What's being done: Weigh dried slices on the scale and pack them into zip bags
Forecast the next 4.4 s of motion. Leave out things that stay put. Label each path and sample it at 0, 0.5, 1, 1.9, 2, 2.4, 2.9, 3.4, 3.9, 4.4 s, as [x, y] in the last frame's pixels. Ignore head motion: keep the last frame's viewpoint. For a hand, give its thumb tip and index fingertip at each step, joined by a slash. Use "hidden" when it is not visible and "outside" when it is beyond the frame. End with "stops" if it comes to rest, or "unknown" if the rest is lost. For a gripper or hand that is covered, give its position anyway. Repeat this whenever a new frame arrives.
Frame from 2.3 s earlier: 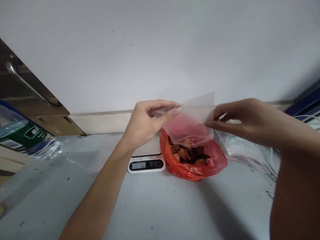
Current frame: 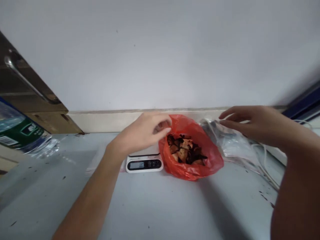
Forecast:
clear zip bag: [231, 141] [219, 135] [198, 124] [150, 141] [150, 141] [150, 138] [152, 137] [152, 133] [157, 124] [176, 125]
left hand: [167, 129]/[170, 132] [187, 135]/[189, 137] [178, 106]/[168, 111] [143, 121]/[140, 116] [159, 136]/[152, 140] [159, 142]/[156, 151] [153, 143]/[154, 148] [150, 129]/[150, 134] [148, 108]/[150, 106] [166, 110]/[159, 105]

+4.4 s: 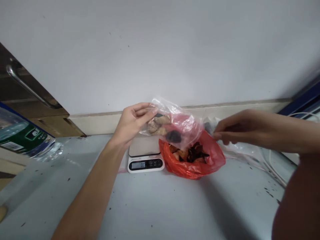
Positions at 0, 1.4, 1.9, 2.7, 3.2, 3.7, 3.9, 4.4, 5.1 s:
clear zip bag: [173, 124] [89, 153] [102, 157] [114, 157] stops
clear zip bag: hidden hidden hidden hidden [232, 138] [235, 127] [195, 135] [159, 134] [154, 147]
left hand: [163, 109]/[156, 105] [102, 127]/[99, 132] [107, 149]/[107, 142] [157, 127]/[161, 123] [202, 159]/[198, 161] [186, 113]/[181, 104] [174, 109]/[168, 116] [139, 115]/[138, 111] [162, 144]/[162, 150]
right hand: [207, 134]/[217, 139] [118, 145]/[114, 150] [109, 177]/[104, 178] [199, 121]/[195, 120] [226, 132]/[229, 127] [218, 124]/[220, 110] [196, 117]/[189, 113] [172, 137]/[182, 142] [155, 140]/[165, 137]

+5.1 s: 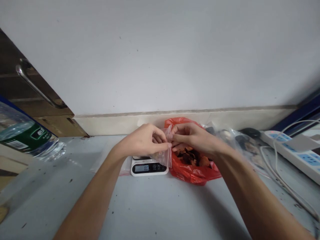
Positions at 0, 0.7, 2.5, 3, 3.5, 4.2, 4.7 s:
clear zip bag: [160, 151] [158, 139] hidden [159, 116] [108, 153] [111, 156] [112, 161]
left hand: [169, 148]/[168, 153] [156, 140]/[156, 147] [193, 117]/[199, 116] [143, 110]/[136, 108] [105, 146]/[100, 146] [121, 158]/[125, 144] [136, 146]/[138, 129]
right hand: [163, 144]/[172, 141] [170, 140]/[182, 136] unknown

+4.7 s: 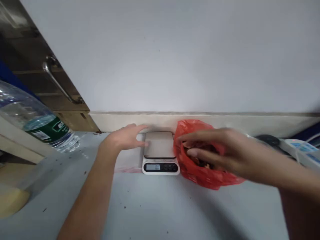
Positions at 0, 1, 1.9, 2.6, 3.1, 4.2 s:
clear zip bag: [129, 156] [145, 155] stops
clear zip bag: hidden [282, 143] [188, 141] [183, 143] [182, 146] [200, 124]
left hand: [149, 144]/[150, 128] [217, 152]/[210, 155] [173, 123]/[167, 119] [191, 145]/[186, 152] [186, 147]/[183, 154] [187, 110]/[179, 108]
right hand: [188, 151]/[179, 152] [274, 125]/[269, 124] [193, 143]/[205, 150] [186, 140]/[194, 146] [185, 147]/[198, 149] [228, 153]/[243, 158]

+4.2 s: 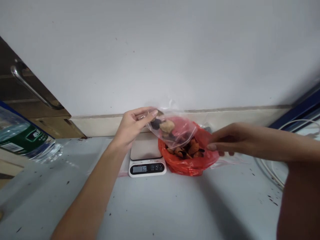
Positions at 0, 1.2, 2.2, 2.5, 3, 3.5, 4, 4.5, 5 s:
clear zip bag: [171, 125] [102, 155] [111, 161] [120, 166] stops
clear zip bag: hidden hidden hidden [223, 141] [234, 125] [180, 138] [156, 140] [154, 141] [159, 142]
right hand: [202, 151]/[218, 154] [107, 164]/[106, 166] [143, 153]/[140, 153] [214, 127]/[215, 126] [231, 120]/[235, 117] [185, 116]/[183, 123] [163, 146]/[172, 148] [162, 145]/[164, 145] [166, 145]/[173, 151]

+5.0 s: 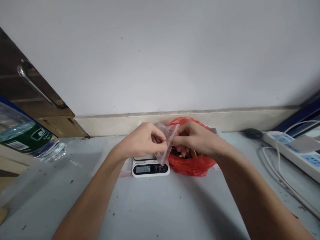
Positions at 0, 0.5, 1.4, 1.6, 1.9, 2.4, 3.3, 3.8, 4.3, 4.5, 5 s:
clear zip bag: [164, 141] [168, 137] [188, 125] [191, 123] [183, 118] [118, 127] [120, 157] [110, 156] stops
clear zip bag: hidden hidden hidden hidden hidden hidden hidden hidden [235, 140] [240, 117] [179, 130]
left hand: [162, 148]/[161, 157] [165, 135]/[166, 143] [186, 113]/[182, 112] [187, 114]/[185, 112] [174, 105]/[166, 104] [113, 125]/[107, 128] [123, 167]/[132, 139] [174, 138]/[180, 137] [208, 160]/[203, 163] [198, 128]/[199, 123] [177, 113]/[166, 116]
right hand: [171, 145]/[178, 151] [176, 136]/[171, 140] [204, 145]/[231, 156] [204, 139]/[215, 136] [194, 131]/[193, 134] [130, 130]/[128, 130] [115, 197]/[106, 186] [217, 122]/[219, 120] [234, 132]/[235, 125] [249, 115]/[264, 97] [192, 129]/[199, 131]

